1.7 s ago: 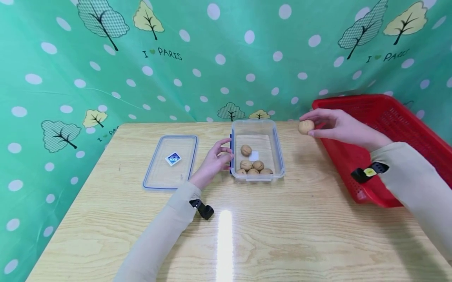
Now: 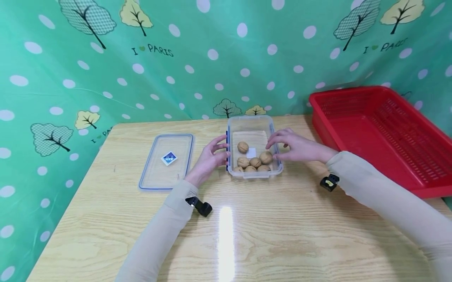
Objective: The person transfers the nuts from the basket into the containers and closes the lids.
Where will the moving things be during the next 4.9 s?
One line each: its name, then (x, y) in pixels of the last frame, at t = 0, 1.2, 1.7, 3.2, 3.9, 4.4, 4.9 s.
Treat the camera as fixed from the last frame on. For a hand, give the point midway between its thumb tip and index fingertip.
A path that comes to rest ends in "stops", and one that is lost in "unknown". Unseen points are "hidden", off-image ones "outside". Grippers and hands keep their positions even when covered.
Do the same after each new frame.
clear plastic lid with blue rim: (167, 161) (167, 161) (167, 161) (169, 162) (174, 161) (172, 159) (177, 155)
left hand: (225, 145) (183, 148) (153, 146) (138, 156) (140, 157) (140, 155) (145, 155)
right hand: (270, 154) (242, 155) (226, 152) (185, 156) (190, 154) (190, 150) (200, 145)

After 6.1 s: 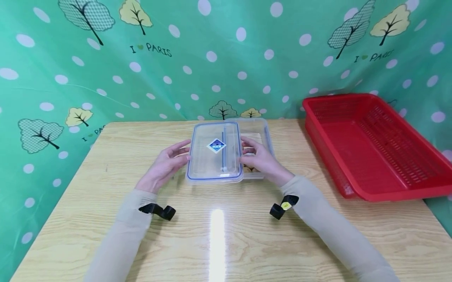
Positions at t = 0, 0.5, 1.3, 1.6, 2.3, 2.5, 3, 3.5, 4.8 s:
clear plastic lid with blue rim: (215, 151) (229, 150) (247, 148) (248, 145) (250, 144) (249, 144) (241, 144) (236, 143) (236, 143)
clear plastic container with blue latches: (249, 150) (249, 150) (249, 150) (249, 150) (249, 150) (250, 149) (241, 149) (237, 148) (237, 148)
left hand: (186, 150) (200, 148) (220, 143) (221, 142) (224, 139) (224, 139) (214, 141) (210, 140) (207, 137)
right hand: (238, 148) (251, 142) (267, 138) (268, 136) (270, 138) (270, 137) (260, 137) (258, 135) (257, 136)

